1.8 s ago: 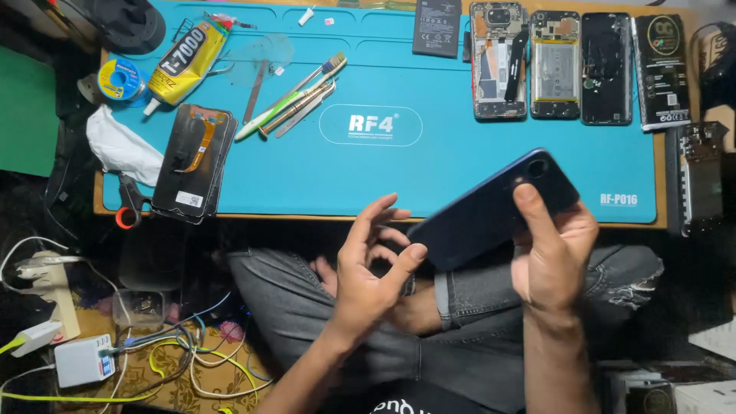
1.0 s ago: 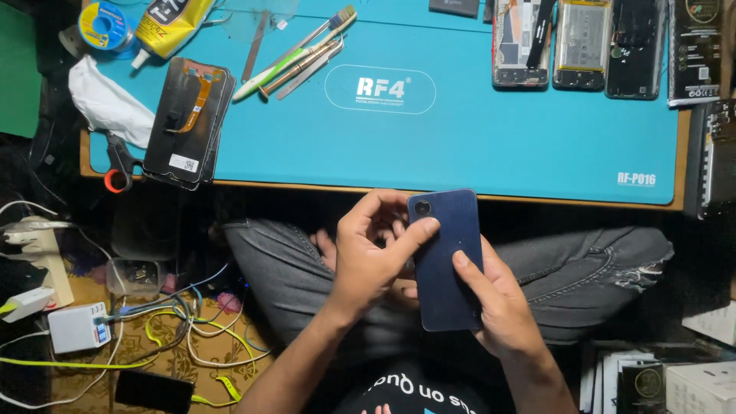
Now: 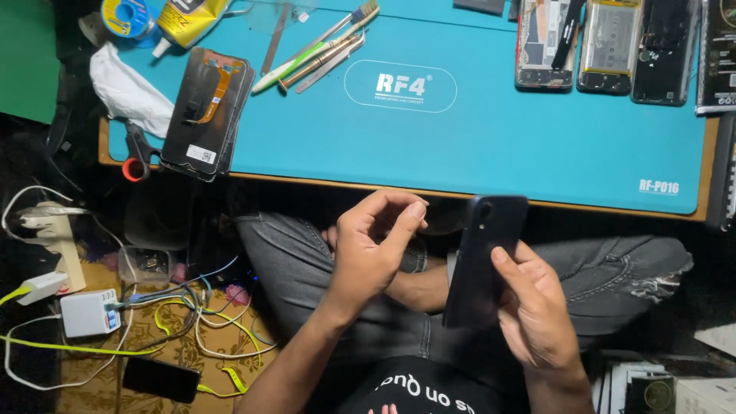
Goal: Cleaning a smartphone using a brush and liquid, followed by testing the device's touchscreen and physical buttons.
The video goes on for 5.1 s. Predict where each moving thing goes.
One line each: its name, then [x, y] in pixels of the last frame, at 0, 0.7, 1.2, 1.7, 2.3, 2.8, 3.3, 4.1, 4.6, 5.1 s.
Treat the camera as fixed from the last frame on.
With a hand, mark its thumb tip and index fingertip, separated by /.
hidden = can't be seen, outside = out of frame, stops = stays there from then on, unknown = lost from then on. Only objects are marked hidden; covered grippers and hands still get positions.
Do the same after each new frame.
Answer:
dark blue smartphone: [484, 262] [531, 195] [522, 189] [522, 194] [540, 206] [523, 215] [519, 207] [546, 178] [547, 181] [546, 197]
pink plastic bottle: hidden hidden outside outside outside outside outside outside outside [481, 191]
pink bottle cap: hidden hidden hidden hidden hidden hidden hidden hidden outside [459, 178]
small white nozzle piece: outside outside [400, 22] [439, 84] [438, 87] [435, 87] [428, 85] [422, 100] stops
left hand: [417, 215]/[423, 210] outside outside [434, 96]/[431, 87] [433, 97]/[428, 90] [436, 91]/[431, 91] [433, 92]/[426, 88] [360, 8]/outside outside [481, 208]/[476, 176]
right hand: [497, 254]/[476, 242] [585, 170]/[518, 139] [560, 187]/[499, 149] [564, 186]/[505, 153] [577, 218]/[522, 163] [552, 222]/[495, 191] [562, 202]/[495, 177] [604, 172]/[530, 146] [575, 173]/[522, 136] [496, 212]/[520, 154]

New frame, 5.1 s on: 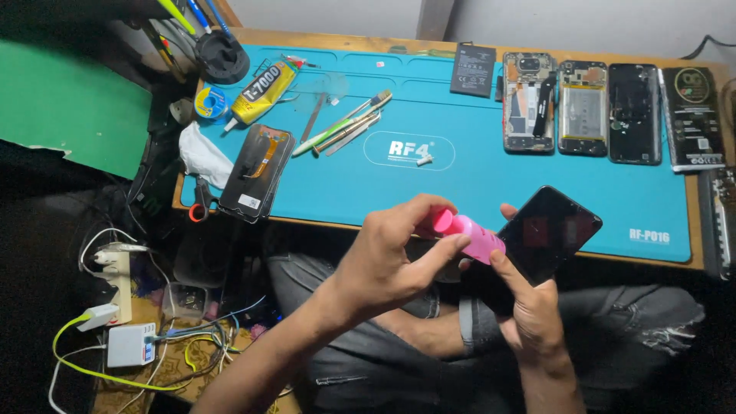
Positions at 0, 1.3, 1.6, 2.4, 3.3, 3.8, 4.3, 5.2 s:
dark blue smartphone: [537, 245] [547, 250] [541, 247] [554, 257] [520, 223] [518, 209] stops
pink plastic bottle: [477, 239] [492, 238] [490, 229] [469, 251] [457, 234] [460, 218] [467, 208] [468, 201]
pink bottle cap: [443, 221] [388, 178] stops
left hand: [459, 242]/[455, 219] [390, 184]/[370, 185] [434, 219]/[409, 183] [472, 276]/[469, 230] [465, 259]/[467, 212] [465, 242]/[471, 193] [470, 232]/[478, 186] [469, 227]/[484, 179]
right hand: [492, 258]/[511, 210] [518, 254]/[518, 214] [516, 246]/[513, 210] [635, 248]/[526, 218] [591, 218]/[509, 192] [586, 215]/[518, 185] [576, 214]/[504, 181] [574, 213]/[511, 182]

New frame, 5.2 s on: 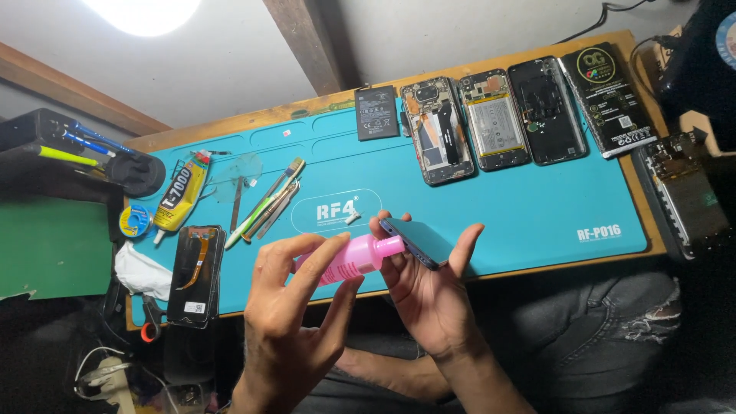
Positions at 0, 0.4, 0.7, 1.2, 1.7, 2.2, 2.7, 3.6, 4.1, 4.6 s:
dark blue smartphone: [416, 243] [415, 243] [417, 243] [415, 243] [413, 242] [449, 238] [458, 233] [448, 239] [445, 239] [450, 248]
pink plastic bottle: [351, 258] [351, 257] [353, 256] [354, 254] [356, 250] [314, 168] [301, 189] stops
green and white toothbrush: [265, 205] [265, 205] [265, 205] [265, 205] [265, 205] [265, 205] [265, 205] [280, 201] [316, 279] [362, 284]
left hand: [356, 285]/[347, 239] [353, 285]/[349, 236] [352, 286]/[350, 236] [351, 286]/[349, 233] [349, 282]/[350, 231] [327, 182]/[310, 158] [276, 199]/[273, 190] [290, 201]/[287, 197] [322, 291]/[329, 279] [364, 314]/[371, 280]
right hand: [481, 231]/[402, 220] [480, 230]/[404, 220] [480, 231]/[405, 221] [483, 229]/[405, 222] [482, 228]/[405, 220] [521, 227]/[440, 215] [513, 222]/[459, 204] [456, 232]/[440, 217] [452, 237]/[424, 218] [458, 243]/[433, 223]

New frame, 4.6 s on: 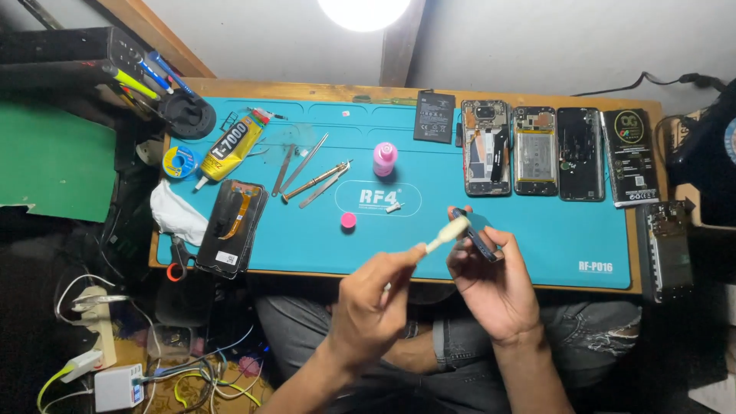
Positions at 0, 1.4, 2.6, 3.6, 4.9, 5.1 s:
dark blue smartphone: [478, 236] [481, 245] [488, 250] [430, 256] [475, 297] [476, 287]
green and white toothbrush: [421, 252] [433, 276] [434, 264] [373, 213] [393, 254] [413, 264]
left hand: [405, 280]/[424, 250] [408, 313]/[431, 276] [410, 298]/[429, 263] [413, 243]/[408, 234] [374, 285]/[406, 245] [393, 294]/[426, 257]
right hand: [490, 232]/[464, 210] [494, 241]/[468, 215] [501, 246]/[475, 217] [461, 292]/[474, 226] [486, 277]/[464, 240] [483, 268]/[464, 232]

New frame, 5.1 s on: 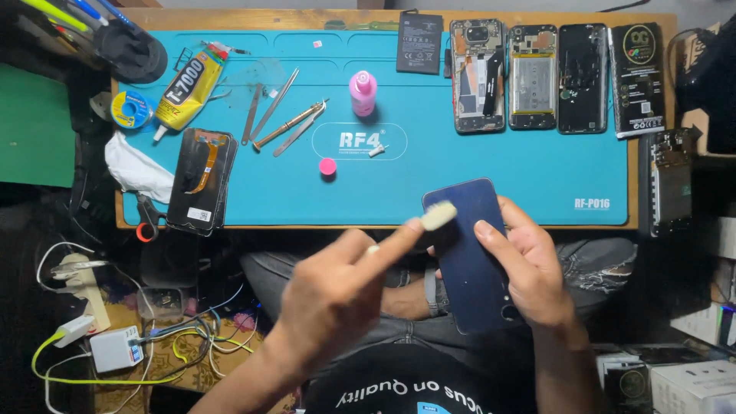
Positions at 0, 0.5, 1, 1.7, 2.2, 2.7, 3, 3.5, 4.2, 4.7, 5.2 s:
dark blue smartphone: [473, 256] [466, 263] [492, 239] [475, 197] [454, 175] [445, 172] [441, 177] [456, 180] stops
pink plastic bottle: [363, 93] [363, 93] [363, 93] [363, 93] [363, 93] [363, 93] [366, 89] [432, 187] [432, 204] [245, 41] outside
pink bottle cap: [328, 167] [328, 167] [328, 167] [328, 167] [324, 166] [362, 70] [368, 74] [417, 181] [410, 196] [191, 17] outside
green and white toothbrush: [400, 236] [368, 211] [274, 108] [302, 149] [291, 159] stops
left hand: [380, 265]/[416, 224] [356, 240]/[384, 196] [271, 119]/[276, 94] [305, 158]/[299, 137] [337, 173]/[329, 151] [366, 78]/[371, 52] [368, 105]/[376, 54] [407, 190]/[419, 166] [423, 206]/[409, 185] [219, 24]/[211, 15] outside
right hand: [480, 232]/[460, 191] [479, 242]/[458, 198] [508, 224]/[492, 192] [476, 192]/[485, 148] [443, 166]/[461, 123] [425, 182]/[452, 133] [414, 183]/[441, 132] [410, 182]/[417, 182] [407, 204]/[413, 199] [455, 202]/[473, 151] [493, 200]/[506, 172]

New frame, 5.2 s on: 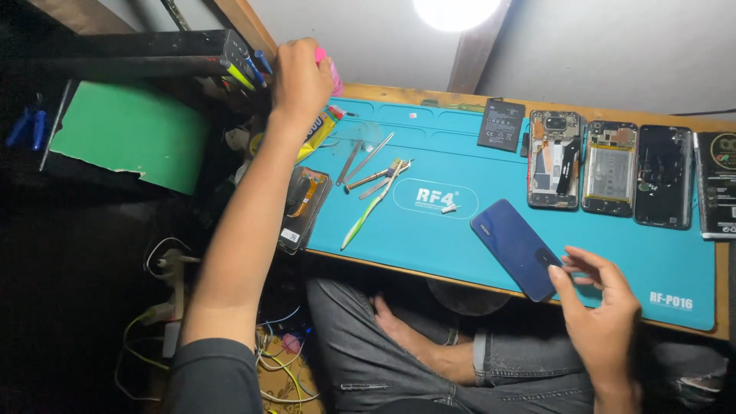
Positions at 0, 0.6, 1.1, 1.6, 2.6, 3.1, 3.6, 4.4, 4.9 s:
dark blue smartphone: [519, 250] [517, 256] [500, 275] [500, 270] [496, 261] [537, 252] [520, 249] [517, 250] [514, 251]
pink plastic bottle: [330, 76] [347, 88] stops
pink bottle cap: [320, 55] [337, 67] [337, 67] hidden hidden hidden hidden hidden hidden
left hand: [320, 62]/[317, 61] [474, 256]/[468, 222] [468, 233]/[467, 232] [499, 289]/[478, 227] [470, 258]/[466, 244] [505, 307]/[511, 279] [456, 227]/[452, 209] [454, 230]/[452, 222] [455, 230]/[452, 223]
right hand: [555, 275]/[570, 252] [500, 281]/[541, 246] [474, 310]/[501, 259] [479, 307]/[507, 252] [495, 285]/[551, 231] [584, 244]/[519, 231] [552, 250]/[502, 232] stops

